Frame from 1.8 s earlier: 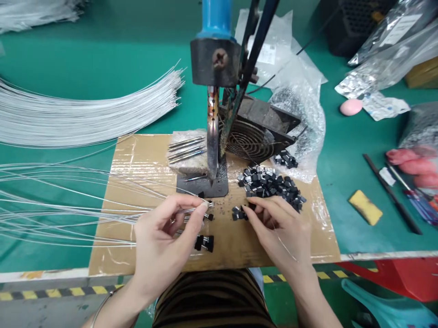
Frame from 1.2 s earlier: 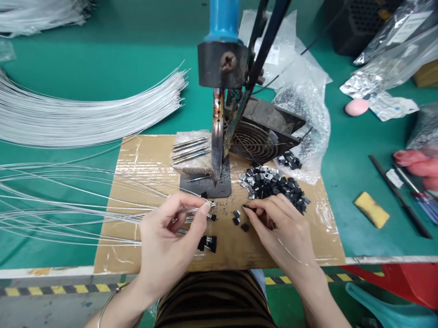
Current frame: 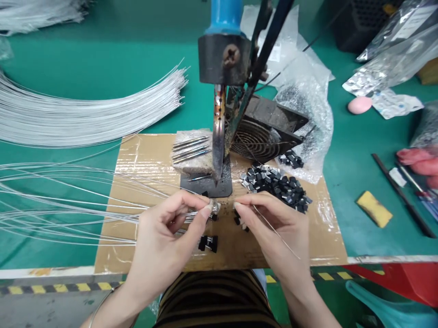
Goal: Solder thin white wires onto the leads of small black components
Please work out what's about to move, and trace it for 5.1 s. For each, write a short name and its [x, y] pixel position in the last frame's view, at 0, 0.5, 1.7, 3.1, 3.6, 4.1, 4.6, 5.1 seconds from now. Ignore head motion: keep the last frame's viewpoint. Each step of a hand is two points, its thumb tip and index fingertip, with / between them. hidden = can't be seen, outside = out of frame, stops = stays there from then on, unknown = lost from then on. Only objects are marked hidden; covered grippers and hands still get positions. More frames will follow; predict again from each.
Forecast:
thin silver solder wire: [275, 231] [261, 230] [259, 224] [259, 220] stops
small black component: [235, 206] [221, 209] [219, 190] stops
left hand: [208, 210]/[208, 214] [214, 212]/[216, 218] [209, 193]/[210, 197] [208, 188]/[209, 192] stops
right hand: [239, 206]/[234, 204] [224, 208]/[219, 205] [236, 203]/[242, 218] [234, 196]/[241, 211] stops

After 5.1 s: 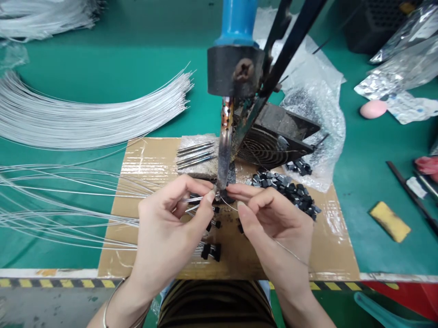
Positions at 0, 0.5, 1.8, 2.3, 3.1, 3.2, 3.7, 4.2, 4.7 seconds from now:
thin silver solder wire: [264, 232] [265, 233] [264, 239] [265, 240] [265, 243] [265, 243] [264, 245] stops
right hand: [238, 205]/[245, 223] [237, 205]/[245, 223] [236, 208]/[244, 224] stops

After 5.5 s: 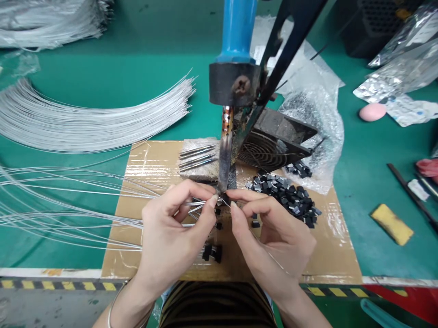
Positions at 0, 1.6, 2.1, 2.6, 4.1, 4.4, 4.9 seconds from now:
thin silver solder wire: [264, 248] [330, 227] [328, 228] hidden [275, 258] [270, 253] [269, 251]
small bunch of thin white wires: [112, 219] [60, 238] [60, 238] [60, 238] [60, 238] [60, 238] hidden
small bunch of thin white wires: hidden hidden [73, 139] [52, 185] [95, 211] [104, 211] [111, 207]
small black component: [224, 199] [205, 229] [205, 229] [205, 229] hidden hidden hidden
left hand: [212, 200]/[215, 206] [150, 158]/[151, 156] [145, 124]/[145, 130] [148, 203]/[144, 210] [223, 234]/[227, 245] [224, 236]/[225, 248] [223, 228]/[223, 241]
right hand: [233, 213]/[237, 223] [351, 215]/[315, 214] [344, 218]/[314, 217] unknown

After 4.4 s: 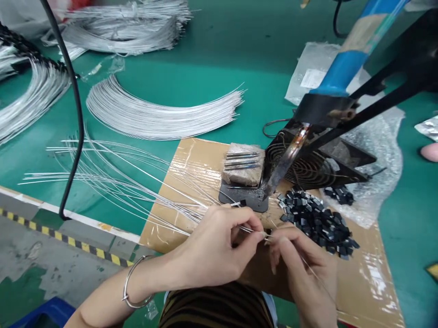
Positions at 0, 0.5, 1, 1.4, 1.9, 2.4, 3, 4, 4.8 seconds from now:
thin silver solder wire: [305, 262] [305, 261] [308, 263] [304, 258] [305, 254] [309, 253] [310, 249] [303, 253] hidden
small bunch of thin white wires: [163, 185] [174, 182] stops
left hand: [260, 234]/[258, 245] [259, 227]/[256, 239] [254, 219]/[251, 230] [251, 220]/[250, 228] [253, 223]/[250, 233] [251, 219]/[250, 230] [251, 217]/[250, 224] stops
right hand: [274, 235]/[271, 254] [285, 227]/[281, 248] [270, 222]/[261, 216] [265, 225]/[258, 218] [267, 225]/[260, 225] [270, 222]/[261, 225] [270, 218]/[263, 226] [266, 222]/[261, 220] [271, 220]/[263, 222]

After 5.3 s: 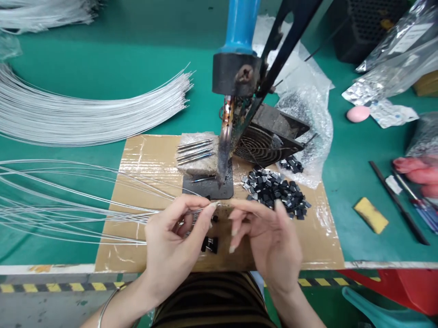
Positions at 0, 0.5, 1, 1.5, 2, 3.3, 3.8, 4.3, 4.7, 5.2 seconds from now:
thin silver solder wire: hidden [281, 254] [292, 239] [282, 247] [277, 244] [262, 232] [258, 232] [258, 222] stops
small bunch of thin white wires: [106, 199] [113, 201] [113, 200] [113, 201] [115, 200] [118, 195] [118, 208] [119, 206] [117, 205] [114, 205]
small black component: hidden [239, 215] [250, 210] [239, 209] [231, 207] [226, 206] [225, 200] [223, 190] stops
left hand: [209, 209]/[209, 208] [208, 207]/[210, 207] [208, 206]/[208, 208] [208, 208]/[210, 209] [212, 209]/[214, 212] [216, 206]/[214, 214] [215, 201]/[215, 206] [214, 193]/[214, 199] [213, 189]/[213, 193] [213, 189]/[214, 192]
right hand: [274, 202]/[237, 207] [241, 219]/[243, 215] [255, 213]/[257, 210] [241, 206]/[242, 200] [236, 205]/[228, 198] [288, 211]/[265, 226] [247, 209]/[242, 206] [239, 202]/[243, 215] [236, 201]/[242, 214] [237, 199]/[242, 214]

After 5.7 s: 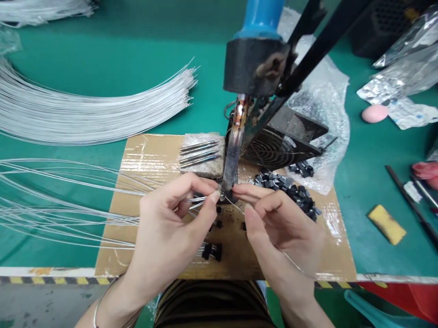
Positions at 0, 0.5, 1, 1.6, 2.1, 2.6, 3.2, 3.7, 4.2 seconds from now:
thin silver solder wire: [270, 237] [268, 238] [267, 239] [266, 246] [265, 247] [263, 250] [260, 254] [258, 260] [258, 260]
small bunch of thin white wires: [109, 217] [109, 217] [106, 217] [105, 218] [104, 218] [101, 219] stops
right hand: [245, 210]/[251, 227] [242, 212]/[249, 228] [241, 212]/[249, 228] [240, 213]/[245, 226] [240, 214]/[244, 226] [239, 214]/[241, 224] [236, 216]/[238, 224] [234, 215]/[235, 224] [237, 210]/[235, 219]

